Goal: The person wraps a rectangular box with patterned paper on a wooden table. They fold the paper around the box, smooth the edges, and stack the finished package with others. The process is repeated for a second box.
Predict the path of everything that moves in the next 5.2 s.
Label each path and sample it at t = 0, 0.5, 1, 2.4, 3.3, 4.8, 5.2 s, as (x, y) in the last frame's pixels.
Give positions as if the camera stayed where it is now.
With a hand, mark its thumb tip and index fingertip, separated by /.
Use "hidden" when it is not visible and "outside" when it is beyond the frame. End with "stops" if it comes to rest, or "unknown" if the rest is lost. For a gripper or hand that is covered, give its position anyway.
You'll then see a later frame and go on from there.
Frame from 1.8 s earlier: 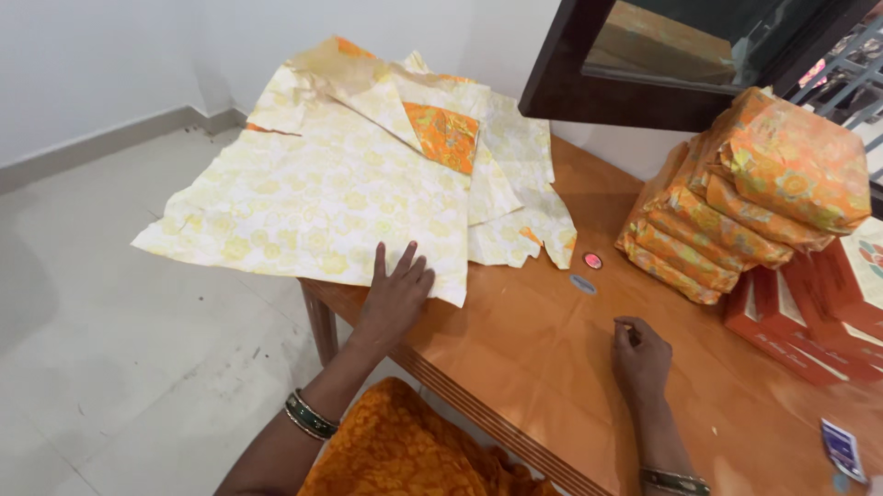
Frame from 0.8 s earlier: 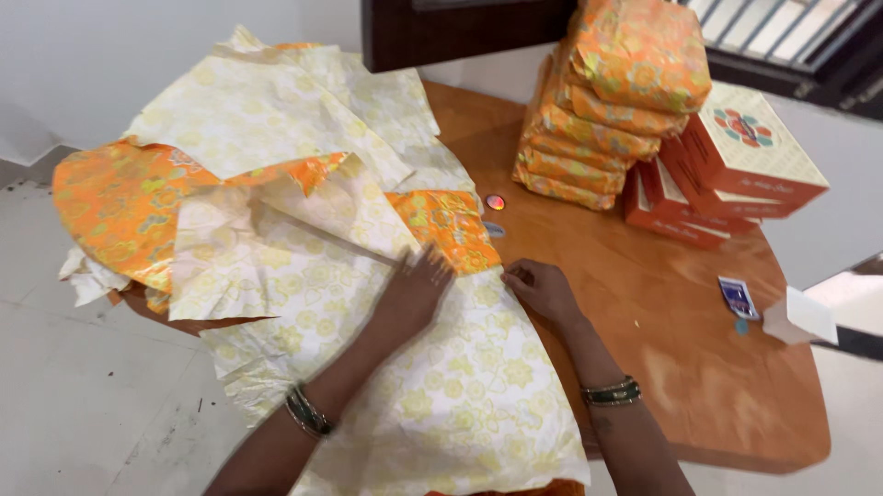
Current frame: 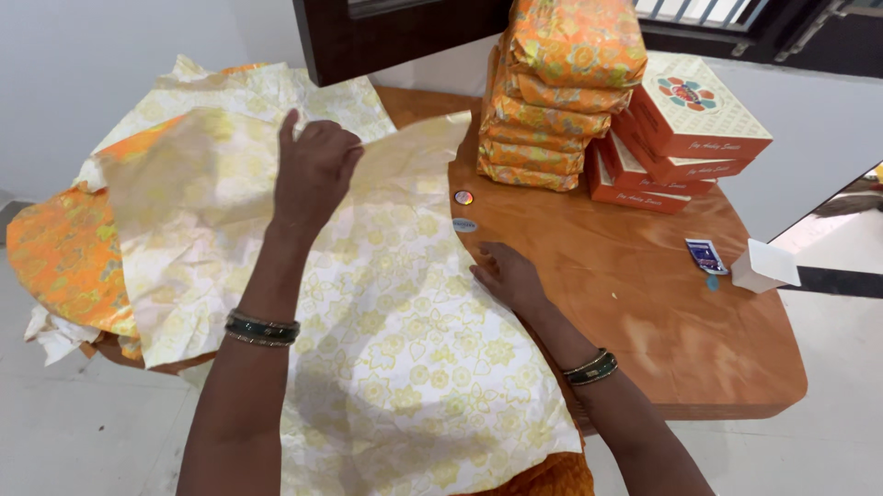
orange floral wrapping paper sheet: (373, 289) (380, 242) (501, 218) (472, 278) (489, 287) (499, 236) (500, 237)
left hand: (360, 150)/(356, 150) (361, 37)/(351, 30) (674, 13)/outside (441, 277)/(431, 241) (448, 271)/(444, 235) (540, 262)/(530, 227) (541, 260)/(531, 224)
right hand: (474, 271)/(481, 247) (497, 262)/(493, 256) (618, 281)/(613, 286) (526, 320)/(543, 282) (560, 256)/(579, 234) (610, 100)/(644, 54) (693, 133)/(703, 123)

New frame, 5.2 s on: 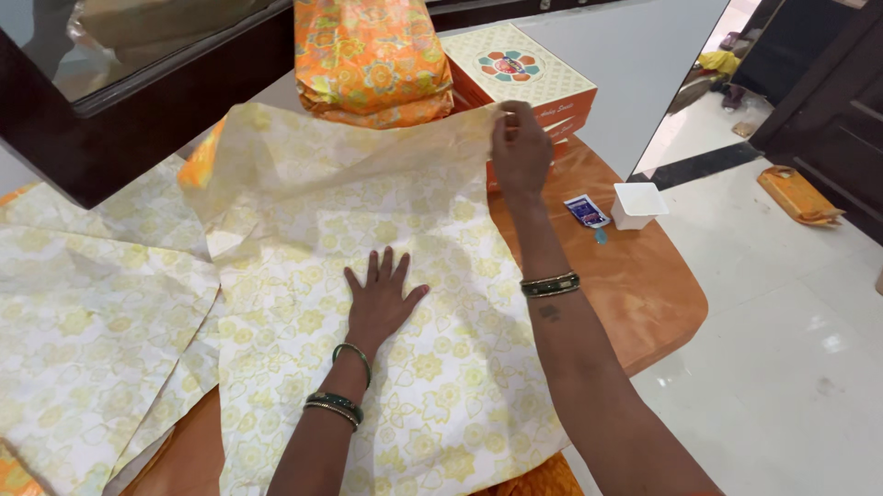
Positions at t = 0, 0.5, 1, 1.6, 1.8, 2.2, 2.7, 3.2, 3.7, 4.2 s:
orange floral wrapping paper sheet: (373, 289) (384, 323) (381, 330) (379, 322) (383, 341) (365, 346) (365, 346) (365, 346) (391, 320) (380, 312)
cream and orange sweets box: (513, 72) (513, 72) (514, 64) (611, 146) (557, 231) (402, 346) (383, 344) (399, 337) (396, 351) (389, 340)
left hand: (426, 290)/(403, 256) (421, 288)/(398, 255) (417, 290)/(393, 259) (422, 277)/(398, 246) (386, 286)/(372, 264) (215, 376)/(276, 354) (294, 381)/(285, 354) (324, 380)/(293, 349) (352, 424)/(322, 359) (372, 422)/(377, 365)
right hand: (499, 119)/(504, 107) (493, 147)/(506, 99) (512, 112)/(518, 78) (688, 246)/(727, 205) (660, 337)/(671, 291) (532, 402)/(523, 366) (489, 386)/(474, 353) (492, 328)/(495, 290) (499, 271)/(501, 249) (475, 195)/(485, 194)

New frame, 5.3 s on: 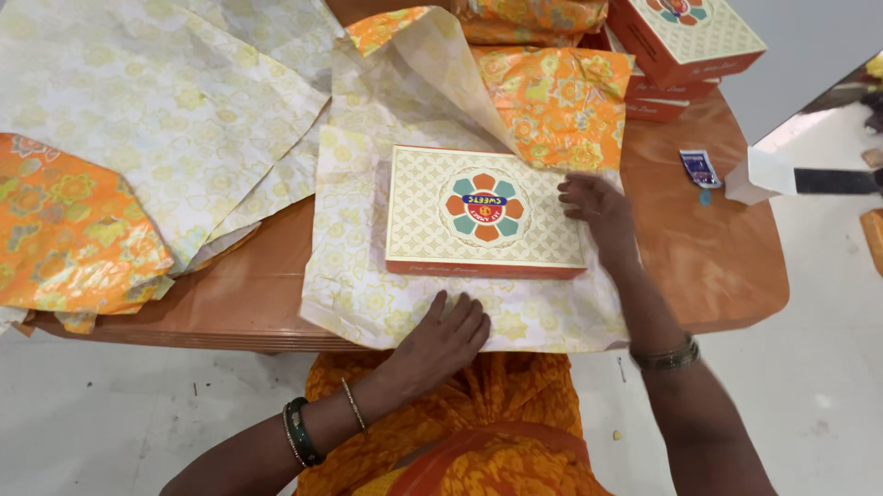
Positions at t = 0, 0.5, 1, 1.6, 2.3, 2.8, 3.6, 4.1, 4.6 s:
orange floral wrapping paper sheet: (469, 186) (470, 187) (455, 213) (467, 213) (467, 192) (473, 183) (453, 186) (460, 182) (466, 195)
cream and orange sweets box: (484, 209) (483, 211) (478, 240) (485, 240) (485, 240) (485, 240) (491, 241) (494, 240) (498, 237)
left hand: (467, 349)/(482, 315) (462, 351)/(467, 325) (463, 388)/(469, 358) (444, 380)/(455, 356) (342, 277)/(342, 272) (435, 276)/(430, 248) (461, 344)/(464, 343) (457, 345)/(463, 342) (458, 303)/(451, 292)
right hand: (567, 196)/(565, 178) (480, 277)/(472, 240) (460, 217)/(464, 175) (560, 371)/(540, 352) (615, 288)/(622, 283) (581, 252)/(589, 243) (482, 200)/(489, 191) (478, 192)/(485, 178) (603, 313)/(601, 306)

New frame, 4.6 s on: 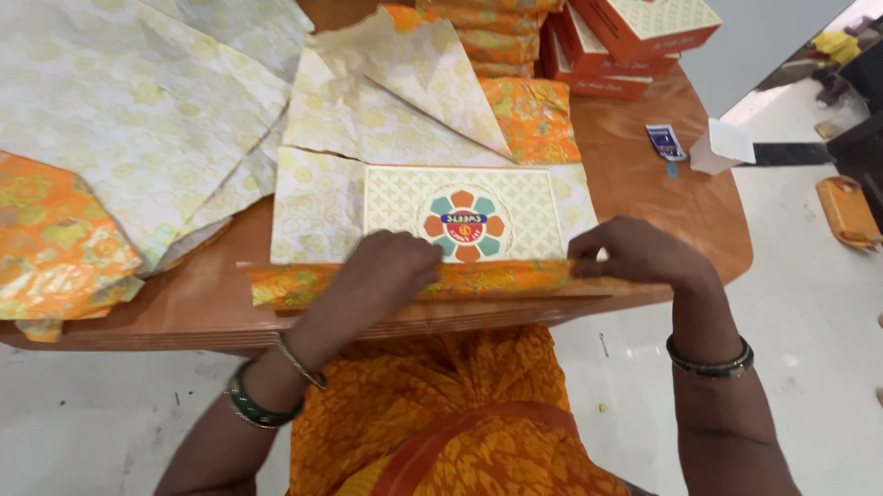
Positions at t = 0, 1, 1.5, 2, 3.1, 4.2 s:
orange floral wrapping paper sheet: (435, 165) (442, 160) (432, 157) (448, 159) (451, 180) (438, 191)
cream and orange sweets box: (462, 220) (462, 220) (462, 220) (462, 220) (471, 215) (475, 208)
left hand: (434, 277)/(426, 266) (467, 304)/(484, 256) (459, 299)/(463, 246) (457, 276)/(458, 223) (403, 228)/(374, 194) (398, 189)/(379, 175)
right hand: (580, 276)/(578, 270) (581, 224)/(593, 206) (550, 257)/(548, 214) (541, 208)/(544, 184) outside (525, 59)/(534, 57)

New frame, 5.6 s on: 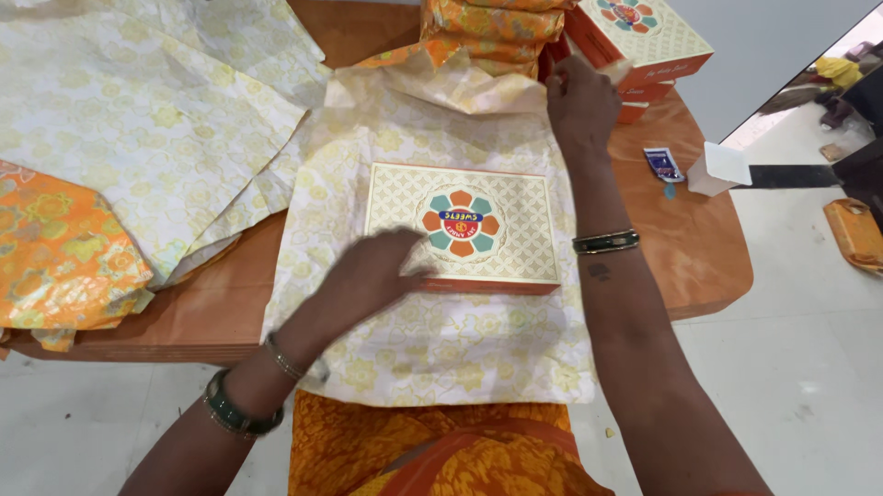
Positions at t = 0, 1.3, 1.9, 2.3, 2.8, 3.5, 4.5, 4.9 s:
orange floral wrapping paper sheet: (435, 227) (457, 227) (447, 229) (448, 218) (445, 221) (461, 222) (465, 228) (443, 221)
cream and orange sweets box: (461, 227) (476, 205) stops
left hand: (430, 276)/(421, 242) (285, 327)/(288, 288) (271, 315)/(282, 310) (272, 252)/(272, 266) (297, 249)/(300, 249) (499, 316)/(494, 263) (414, 242)/(397, 207) (316, 244)/(304, 257)
right hand: (551, 73)/(557, 71) (631, 344)/(630, 318) (664, 296)/(659, 296) (628, 266)/(626, 281) (614, 261)/(617, 280) (581, 266)/(619, 234) (544, 261)/(566, 225) (537, 254)/(557, 219)

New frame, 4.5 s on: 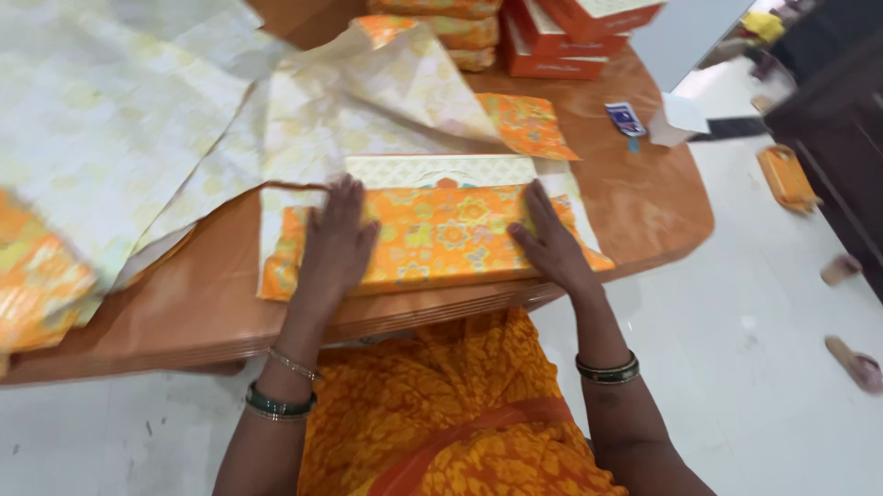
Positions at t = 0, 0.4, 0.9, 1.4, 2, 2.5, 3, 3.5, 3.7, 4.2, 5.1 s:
orange floral wrapping paper sheet: (428, 200) (403, 195) (405, 198) (440, 187) (465, 187) (466, 231) (443, 245) (443, 244) (442, 239) (413, 238) (410, 247)
left hand: (374, 220)/(352, 183) (264, 232)/(254, 248) (358, 248)/(316, 201) (428, 227)/(419, 204) (482, 77)/(482, 87) (509, 296)/(513, 288) (483, 359)/(494, 339) (237, 219)/(230, 210) (270, 229)/(270, 229) (246, 288)/(232, 267) (397, 208)/(362, 168)
right hand: (512, 227)/(532, 188) (505, 221)/(522, 183) (501, 232)/(523, 190) (449, 271)/(454, 215) (446, 291)/(454, 218) (446, 287)/(448, 236) (455, 288)/(458, 244) (454, 284)/(459, 248) (456, 283)/(460, 251) (461, 303)/(461, 277) (395, 201)/(413, 158)

